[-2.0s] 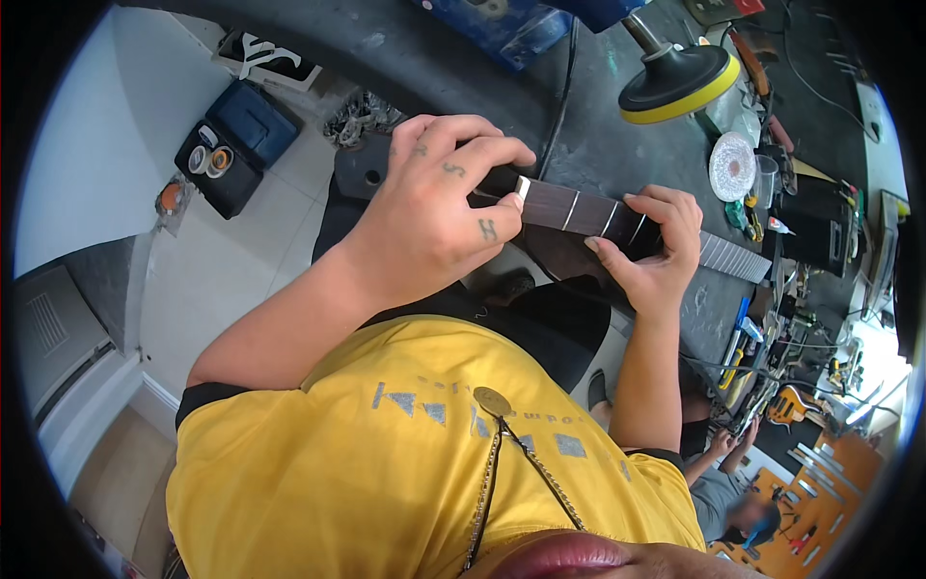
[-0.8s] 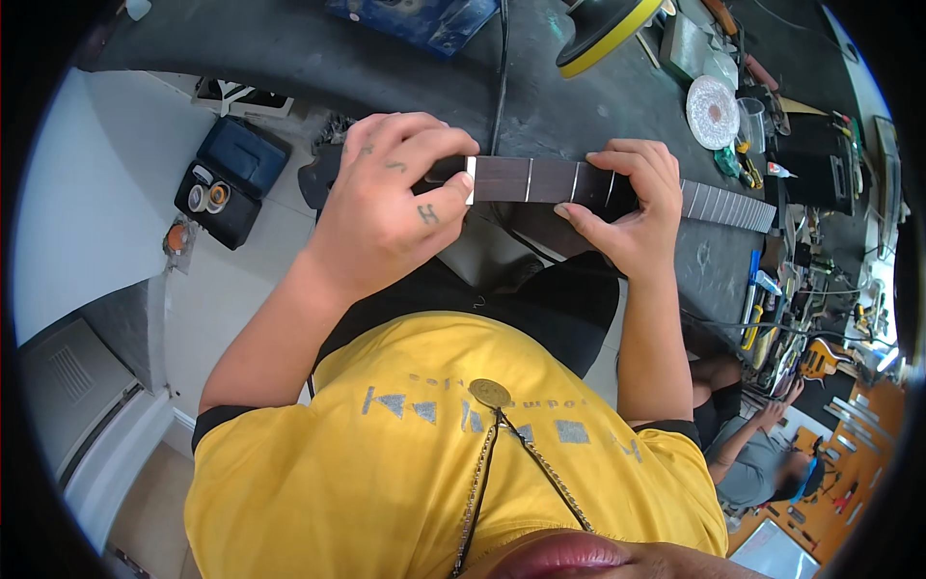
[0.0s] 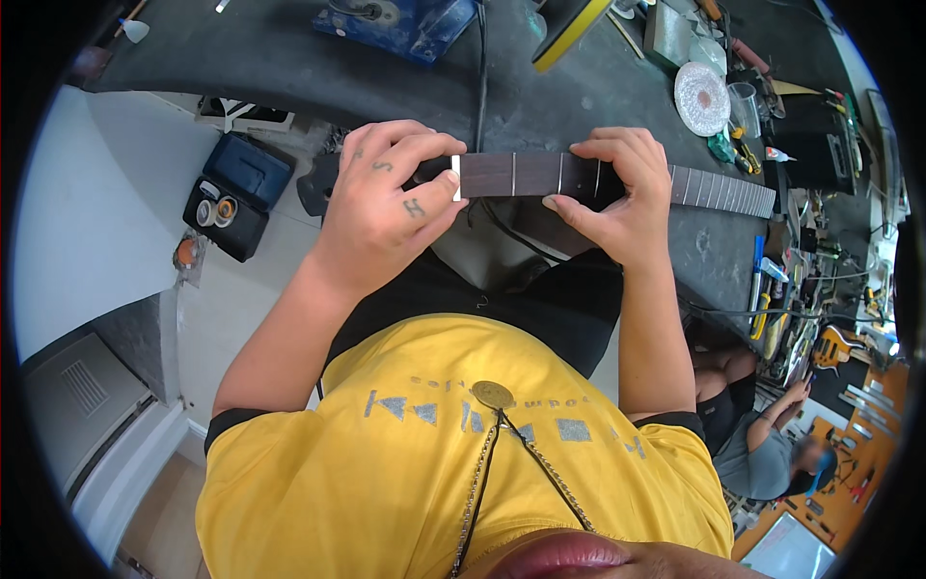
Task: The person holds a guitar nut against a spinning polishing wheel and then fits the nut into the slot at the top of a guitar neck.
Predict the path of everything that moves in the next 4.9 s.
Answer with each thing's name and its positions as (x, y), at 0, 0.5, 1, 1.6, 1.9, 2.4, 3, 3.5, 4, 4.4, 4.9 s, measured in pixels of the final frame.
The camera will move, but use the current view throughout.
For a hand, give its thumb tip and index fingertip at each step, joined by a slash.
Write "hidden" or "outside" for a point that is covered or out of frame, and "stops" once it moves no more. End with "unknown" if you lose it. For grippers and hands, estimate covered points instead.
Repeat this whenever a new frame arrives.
small white guitar nut: (456, 177) (476, 192) (585, 88) (574, 48) (572, 45) stops
left hand: (447, 201)/(450, 185) (467, 208)/(465, 171) (388, 123)/(372, 85) (348, 76)/(338, 63) stops
right hand: (554, 200)/(584, 156) (545, 201)/(574, 157) (578, 95)/(580, 86) (565, 49)/(563, 38) (563, 47)/(563, 37) (563, 44)/(565, 38) (562, 43)/(566, 37) (564, 45)/(567, 37) stops

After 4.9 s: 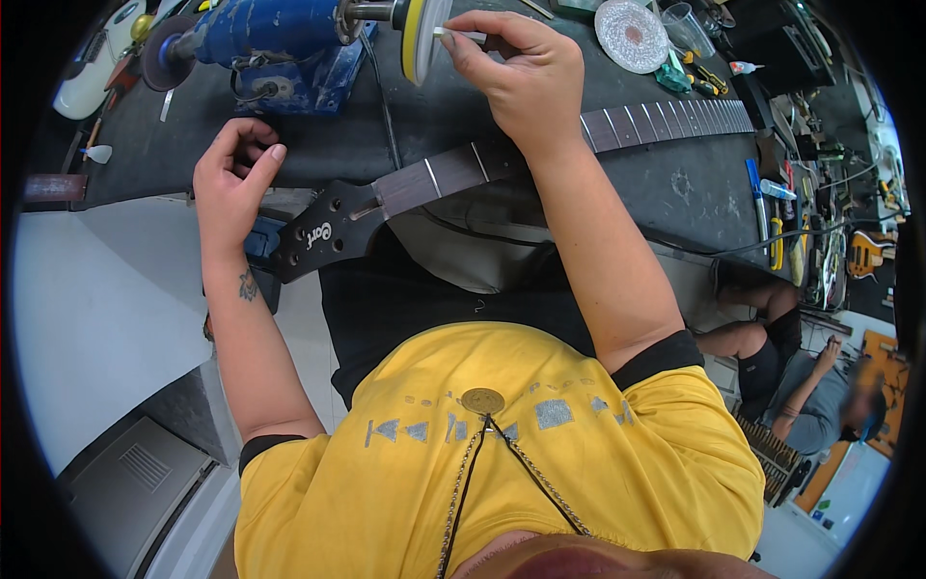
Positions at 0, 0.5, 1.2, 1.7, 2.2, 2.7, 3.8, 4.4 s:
right hand: (449, 40)/(449, 31) (446, 51)/(451, 35) stops

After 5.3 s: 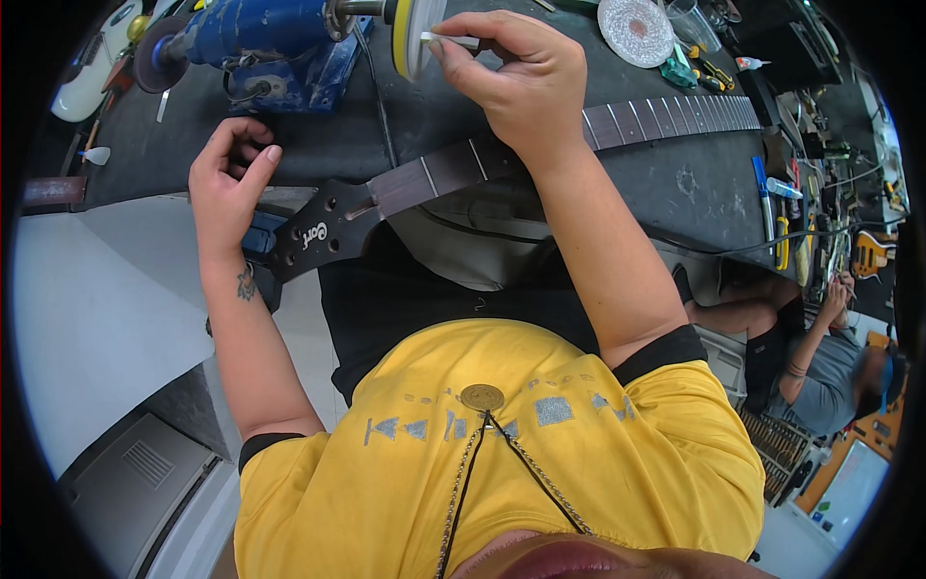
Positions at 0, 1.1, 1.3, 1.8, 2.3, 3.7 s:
small white guitar nut: (449, 39) (438, 171) (425, 224) (354, 201) (370, 195) (364, 203)
left hand: (275, 150)/(265, 134) (343, 227)/(313, 209) (431, 261)/(416, 272) (362, 228)/(329, 200) (367, 220)/(359, 194) (370, 224)/(360, 208)
right hand: (441, 49)/(438, 35) (451, 185)/(461, 150) (438, 249)/(454, 221) (490, 164)/(505, 142) (502, 121)/(529, 108) (507, 125)/(534, 119)

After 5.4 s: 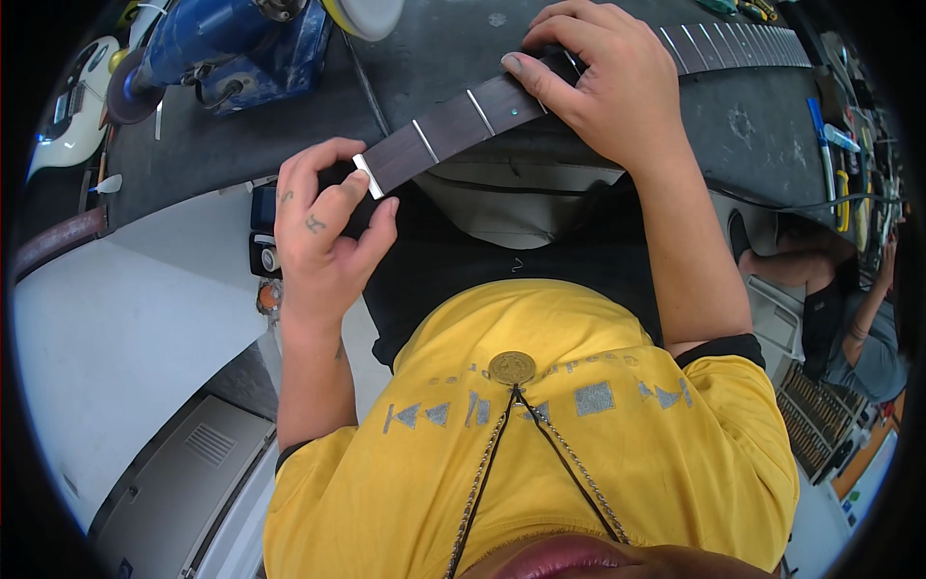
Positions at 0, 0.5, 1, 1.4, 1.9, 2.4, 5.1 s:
small white guitar nut: (369, 175) (367, 173) (334, 186) (343, 181) (365, 177) stops
left hand: (380, 197)/(363, 182) (380, 199)/(363, 180) (341, 200)/(328, 191) (349, 203)/(337, 186) (374, 201)/(356, 184) (376, 206)/(359, 187) (378, 212)/(358, 188)
right hand: (515, 63)/(545, 54) (513, 63)/(543, 53) (476, 80)/(509, 58) (480, 76)/(512, 57) (504, 68)/(534, 51) (508, 63)/(533, 48) unknown

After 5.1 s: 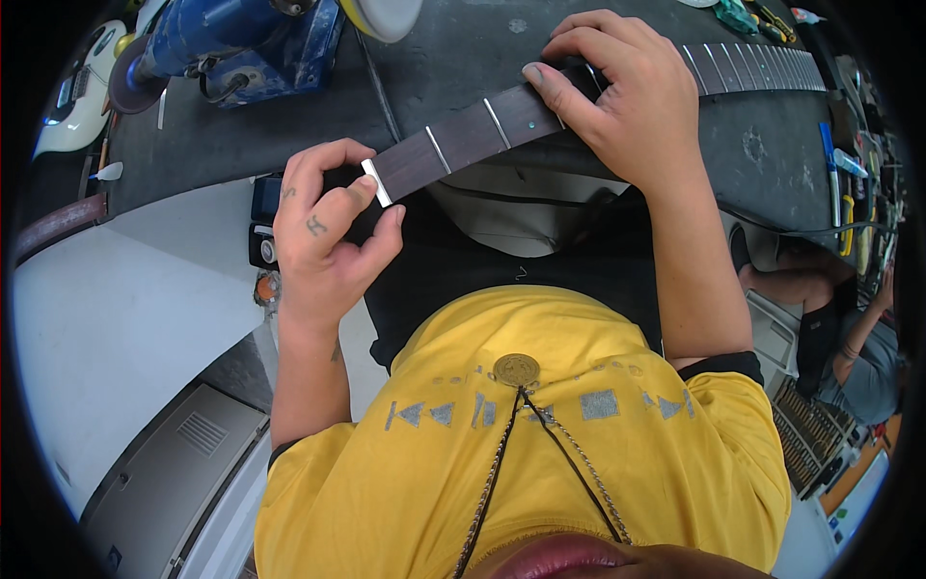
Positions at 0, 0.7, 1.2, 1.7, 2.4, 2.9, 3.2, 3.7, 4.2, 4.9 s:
small white guitar nut: (376, 182) (383, 177) (396, 169) (400, 168) (406, 180) (412, 187) stops
dark guitar neck with black headstock: (522, 114) (527, 109) (516, 116) (521, 118) (528, 126) (531, 131) stops
left hand: (390, 212)/(372, 187) (392, 205)/(372, 187) (391, 220)/(381, 178) (394, 221)/(384, 178) (397, 217)/(393, 183) (403, 213)/(401, 203) (403, 213)/(401, 206) stops

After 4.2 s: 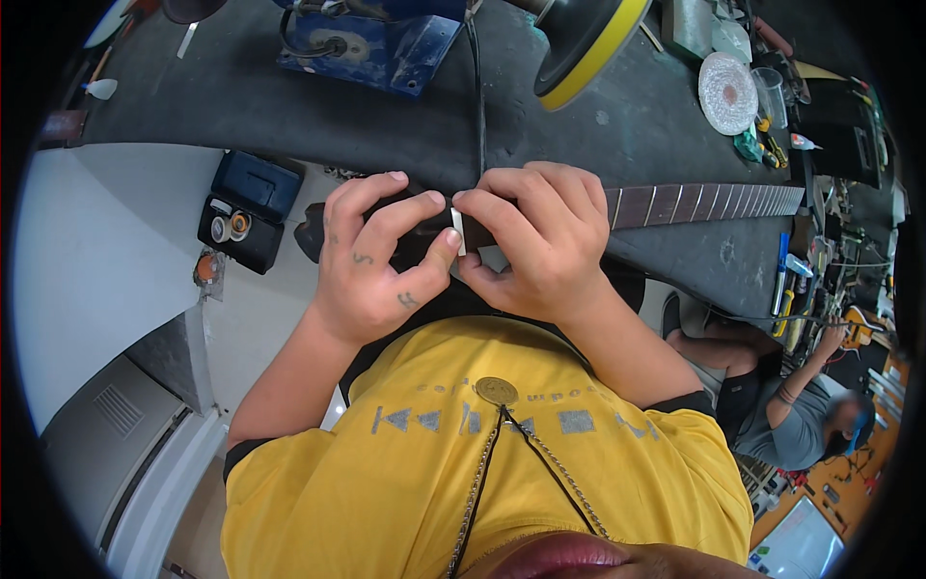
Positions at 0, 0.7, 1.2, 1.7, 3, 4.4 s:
small white guitar nut: (459, 232) (460, 231) (470, 226) (473, 215) (580, 45) (567, 46)
dark guitar neck with black headstock: (577, 213) (578, 213) (582, 209) (586, 203) (583, 192) (583, 192)
left hand: (441, 247)/(445, 250) (445, 245)/(446, 248) (443, 253)/(460, 233) (444, 244)/(461, 221) (426, 178)/(420, 135) (432, 192)/(430, 144)
right hand: (481, 238)/(471, 199) (479, 234)/(467, 203) (483, 242)/(464, 199) (487, 236)/(475, 187) (578, 51)/(579, 40) (565, 54)/(569, 47)

